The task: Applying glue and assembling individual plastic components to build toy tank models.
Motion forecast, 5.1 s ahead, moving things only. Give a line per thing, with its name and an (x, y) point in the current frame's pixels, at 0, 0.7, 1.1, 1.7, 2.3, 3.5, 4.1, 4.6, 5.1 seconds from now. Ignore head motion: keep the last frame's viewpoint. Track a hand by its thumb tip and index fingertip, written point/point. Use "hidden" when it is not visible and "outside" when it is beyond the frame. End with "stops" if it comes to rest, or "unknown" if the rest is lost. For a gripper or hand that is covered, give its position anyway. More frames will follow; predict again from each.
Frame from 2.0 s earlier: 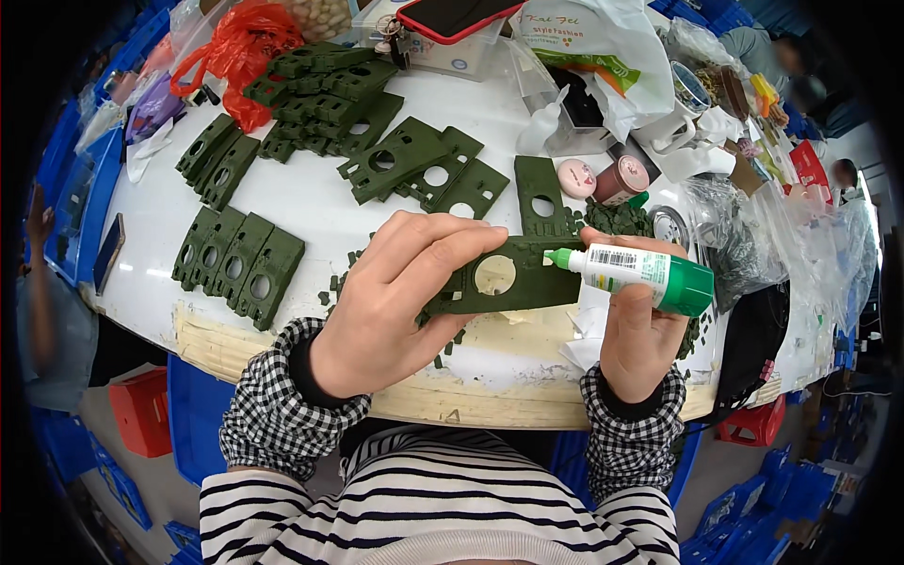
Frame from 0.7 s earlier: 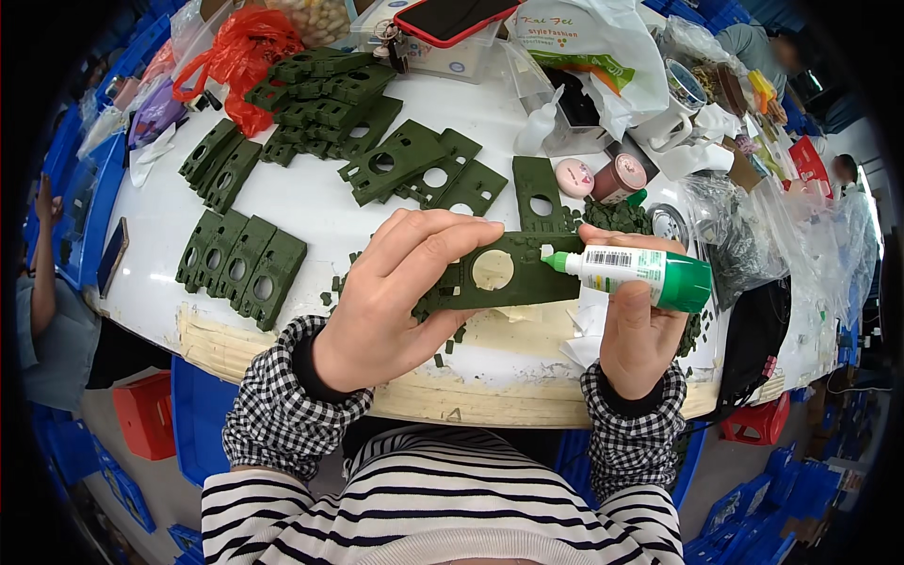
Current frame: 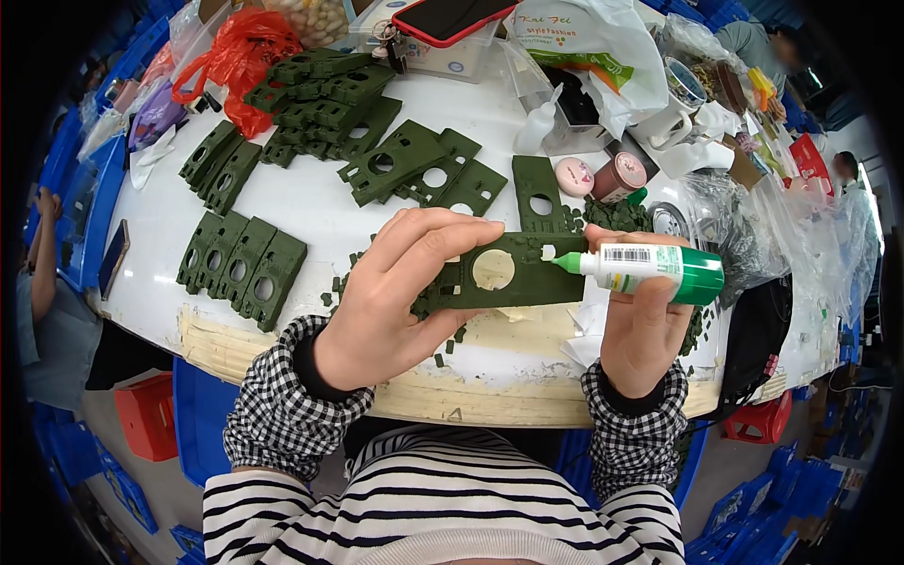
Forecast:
white and green glue bottle: (643, 270) (621, 297) (591, 294) (582, 299) (590, 298) (627, 284) stops
green plastic tank hull: (501, 273) (520, 327) (519, 337) (519, 338) (518, 340) (512, 347) stops
left hand: (478, 306)/(491, 223) (506, 343)/(521, 234) (504, 358)/(530, 245) (501, 356)/(530, 243) (502, 357)/(530, 242) (499, 365)/(535, 256) stops
right hand: (650, 282)/(629, 236) (628, 325)/(594, 256) (582, 320)/(565, 262) (563, 325)/(554, 267) (584, 323)/(563, 264) (633, 295)/(607, 256) (622, 297)/(602, 254) (629, 294)/(604, 257) (636, 290)/(604, 256)

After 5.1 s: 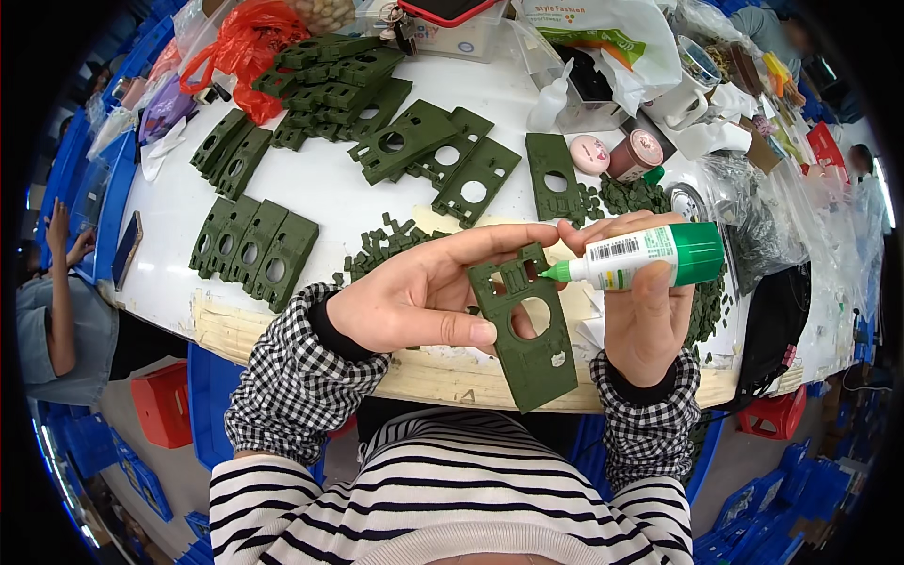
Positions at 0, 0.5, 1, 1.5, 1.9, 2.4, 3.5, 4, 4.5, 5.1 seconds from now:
white and green glue bottle: (638, 257) (668, 256) (703, 327) (718, 349) (713, 356) (689, 363) (661, 227) stops
green plastic tank hull: (524, 326) (543, 323) (515, 208) (171, 225) (199, 220) (191, 229) stops
green plastic tank hull: (403, 140) (403, 140) (403, 140) (403, 140) (403, 140) (407, 135) (525, 257) stops
left hand: (510, 340)/(547, 228) (507, 342)/(561, 229) (467, 237)/(471, 150) (175, 240)/(151, 240) (185, 245)/(172, 242) (401, 172)/(373, 125) (493, 284)/(516, 208) stops
right hand: (651, 265)/(617, 230) (720, 262)/(655, 225) (731, 351)/(701, 289) (742, 372)/(721, 316) (742, 380)/(719, 321) (720, 387)/(691, 329) (656, 237)/(641, 197) (642, 239)/(638, 197) (638, 238)/(633, 200) (660, 237)/(638, 198)

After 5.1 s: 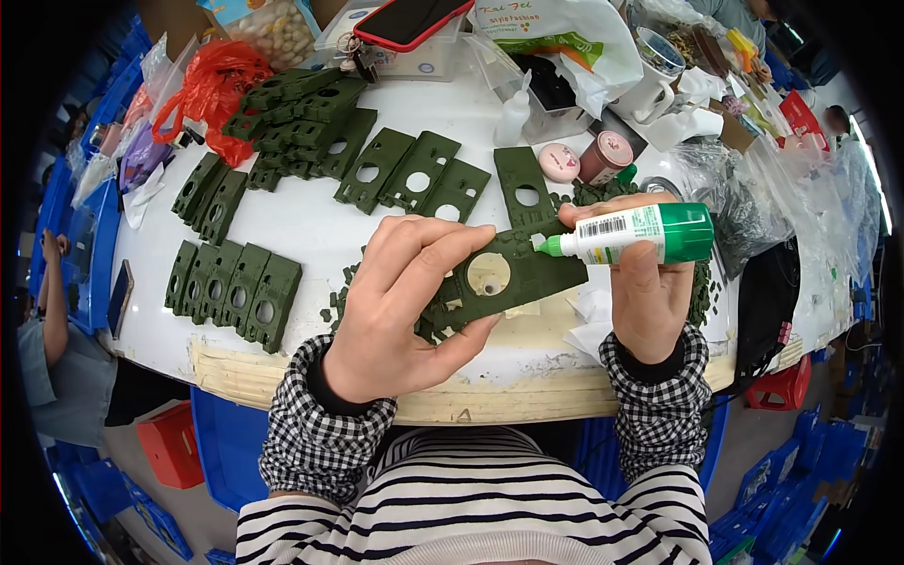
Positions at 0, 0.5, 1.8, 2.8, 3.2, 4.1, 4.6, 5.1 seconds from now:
white and green glue bottle: (630, 234) (627, 236) (610, 264) (609, 264) (607, 265) (639, 244) stops
green plastic tank hull: (501, 277) (500, 277) (523, 341) (523, 339) (523, 339) (511, 338) stops
left hand: (472, 310)/(482, 230) (472, 310)/(483, 230) (503, 321)/(522, 248) (505, 318)/(525, 246) (502, 318)/(524, 245) (492, 309)/(528, 245) (485, 305)/(527, 245) (485, 305)/(526, 246)
right hand: (631, 246)/(607, 207) (613, 247)/(604, 208) (627, 284)/(574, 227) (627, 280)/(574, 231) (621, 284)/(571, 234) (672, 244)/(611, 219) (663, 244)/(603, 221) (663, 244)/(603, 220)

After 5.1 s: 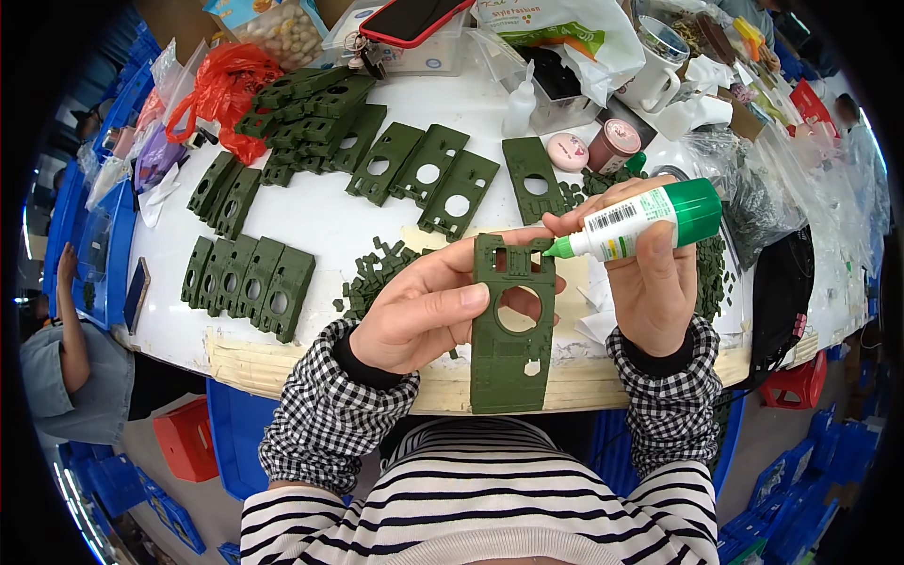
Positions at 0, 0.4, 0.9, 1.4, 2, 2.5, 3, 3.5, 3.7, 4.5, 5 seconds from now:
white and green glue bottle: (637, 225) (642, 224) (635, 228) (634, 227) (714, 254) (559, 346) stops
green plastic tank hull: (513, 322) (513, 321) (511, 320) (511, 319) (455, 248) (438, 195) (451, 164) (471, 176) (473, 179) (507, 227) (511, 235)
small green plastic hatch piece: hidden hidden hidden hidden hidden hidden hidden (648, 152) (627, 151) (574, 212) (569, 214)
left hand: (489, 288)/(533, 233) (486, 286)/(533, 232) (485, 279)/(535, 231) (484, 280)/(535, 230) (399, 234)/(443, 161) (367, 197)/(429, 155) (403, 165)/(433, 131) (443, 185)/(448, 134) (453, 200)/(444, 139) (512, 283)/(479, 192) (514, 290)/(483, 205)
right hand: (665, 226)/(606, 204) (675, 224)/(609, 203) (661, 230)/(602, 211) (662, 230)/(605, 208) (697, 266)/(705, 206) (603, 344)/(590, 311) (632, 207)/(634, 200) (656, 170)/(651, 151) (636, 167)/(625, 142) (589, 216)/(580, 195) (575, 226)/(576, 213)

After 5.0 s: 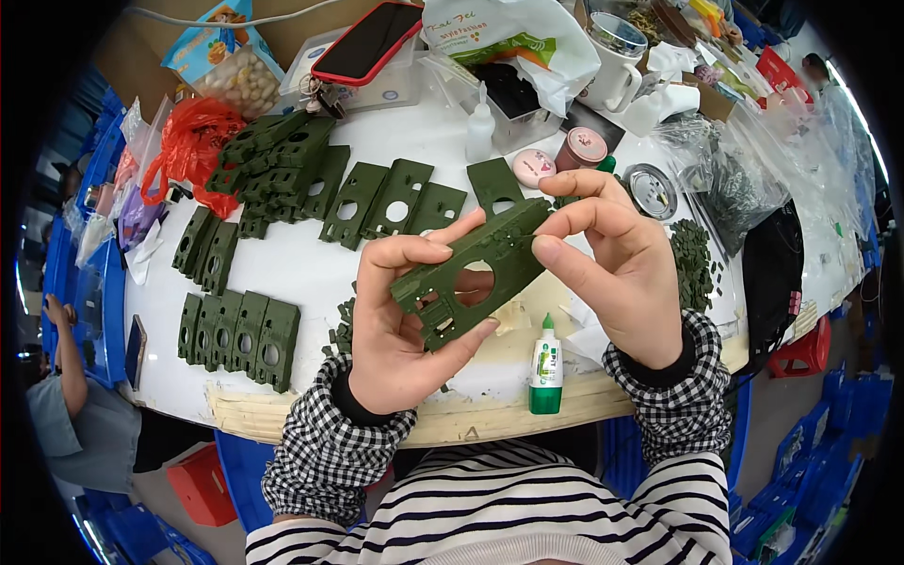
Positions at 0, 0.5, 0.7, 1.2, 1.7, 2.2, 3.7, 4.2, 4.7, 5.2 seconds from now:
green plastic tank hull: (477, 273) (478, 276) (478, 277) (478, 278) (475, 269) (465, 261) (453, 402) (630, 296) (634, 304) (575, 324)
small green plastic hatch piece: (534, 243) (525, 242) (525, 242) (526, 242) (553, 242) (539, 234) hidden hidden hidden (645, 373)
right hand: (542, 255)/(541, 240) (535, 255)/(537, 242) (535, 253)/(537, 241) (534, 254)/(541, 246) (557, 257)/(564, 244) (553, 244)/(552, 221) (635, 356)/(637, 350) (618, 357)/(617, 350) (644, 383)/(644, 374) (654, 377)/(645, 364)

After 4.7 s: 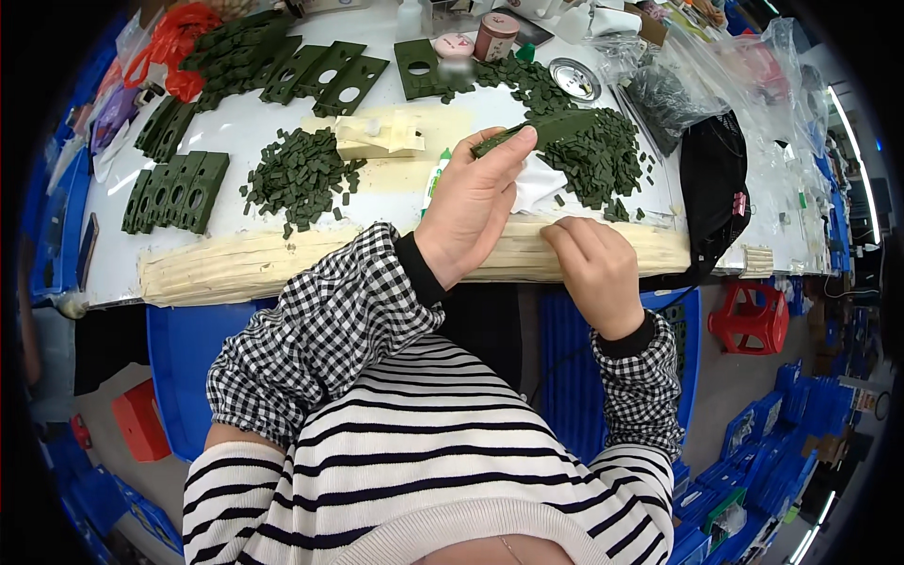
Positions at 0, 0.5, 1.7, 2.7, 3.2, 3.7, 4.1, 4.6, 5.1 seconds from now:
white and green glue bottle: (436, 181) (436, 181) (436, 181) (436, 181) (436, 181) (420, 179) (445, 148) (426, 132) (426, 132)
green plastic tank hull: (534, 136) (451, 108) (367, 85) (369, 88) (370, 90) (291, 37) (267, 46) (264, 54) (282, 41)
small green plastic hatch piece: hidden (552, 206) (420, 59) (416, 63) (414, 66) (311, 12) hidden hidden hidden
left hand: (520, 131)/(513, 131) (419, 121)/(422, 95) (373, 136)/(343, 61) (372, 133)/(348, 67) (372, 138)/(347, 69) (285, 60)/(268, 28) (276, 44)/(251, 26) (273, 45)/(254, 25) (285, 48)/(265, 26)
right hand: (561, 244)/(560, 232) (562, 209)/(552, 198) (425, 64)/(429, 63) (423, 70)/(428, 67) (423, 71)/(433, 69) (428, 221)/(406, 184) (476, 199)/(461, 176) (376, 220)/(365, 200) (351, 195)/(345, 183)

